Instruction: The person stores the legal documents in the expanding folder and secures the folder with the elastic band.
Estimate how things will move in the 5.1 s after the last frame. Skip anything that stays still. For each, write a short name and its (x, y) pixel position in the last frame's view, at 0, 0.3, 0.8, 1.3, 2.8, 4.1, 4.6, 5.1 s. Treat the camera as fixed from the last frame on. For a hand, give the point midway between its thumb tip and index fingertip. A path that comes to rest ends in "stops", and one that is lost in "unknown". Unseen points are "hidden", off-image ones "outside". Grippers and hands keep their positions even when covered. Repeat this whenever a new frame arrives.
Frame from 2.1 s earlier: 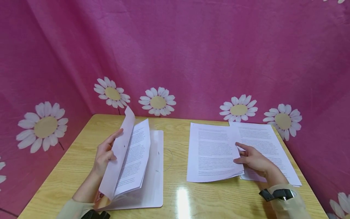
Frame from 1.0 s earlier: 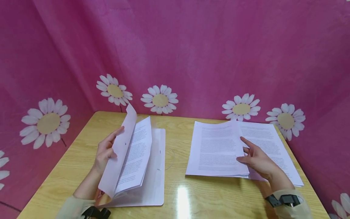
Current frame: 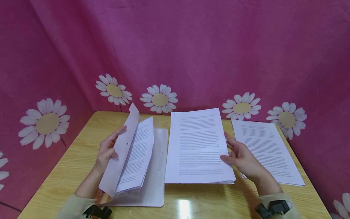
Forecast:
stack of printed documents: (199, 147) (192, 149) (184, 153) (178, 149) (160, 158) (159, 160) stops
right hand: (222, 143) (215, 142) (207, 143) (202, 139) (180, 148) (171, 150) (167, 150) (164, 151)

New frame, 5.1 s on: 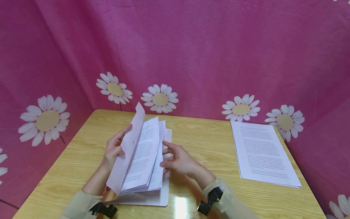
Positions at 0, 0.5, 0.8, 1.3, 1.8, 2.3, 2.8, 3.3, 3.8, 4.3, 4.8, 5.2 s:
right hand: (164, 151) (166, 154) (164, 153) (171, 153) (201, 149) (238, 141) (261, 143) (270, 149) (275, 151) (273, 156) (274, 154) (274, 150)

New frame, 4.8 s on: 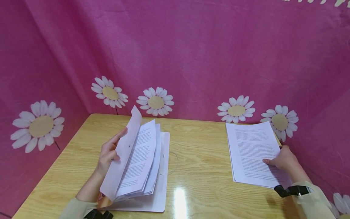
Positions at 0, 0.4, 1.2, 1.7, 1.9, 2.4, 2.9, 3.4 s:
stack of printed documents: (256, 154) (258, 156) (252, 159) (239, 154) (229, 154) (209, 154) (195, 158) (190, 161)
right hand: (270, 154) (270, 150) (266, 149) (255, 142) (247, 141) (229, 138) (215, 141) (208, 143)

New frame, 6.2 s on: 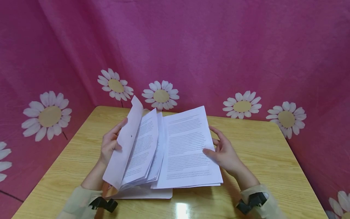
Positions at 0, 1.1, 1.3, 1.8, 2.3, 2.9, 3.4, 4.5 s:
stack of printed documents: (186, 150) (175, 151) (175, 151) (177, 152) (171, 152) stops
right hand: (207, 137) (194, 138) (194, 139) (195, 137) (187, 139) (189, 141) (182, 142) (175, 144)

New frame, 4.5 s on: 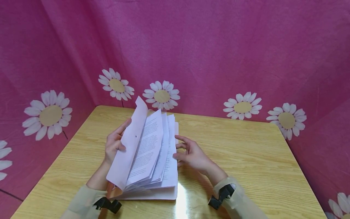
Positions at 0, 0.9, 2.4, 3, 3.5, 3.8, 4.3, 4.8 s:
peach cartoon expanding folder: (143, 157) (143, 157) (149, 160) stops
left hand: (133, 131) (133, 131) (142, 135) (160, 141) (169, 145) (174, 152) (177, 156) (165, 152)
right hand: (176, 144) (174, 145) (187, 146) (193, 148) (195, 148) (196, 149) (199, 151) (197, 152)

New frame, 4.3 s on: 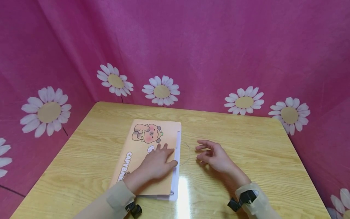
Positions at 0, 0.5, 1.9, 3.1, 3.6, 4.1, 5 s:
thin elastic band: (190, 151) (190, 151) (190, 151) (188, 153) (188, 154) (183, 153) (176, 152)
left hand: (177, 152) (165, 149) (154, 154) stops
right hand: (199, 147) (197, 148) (191, 150) (190, 152) (189, 146) (183, 150) (177, 148)

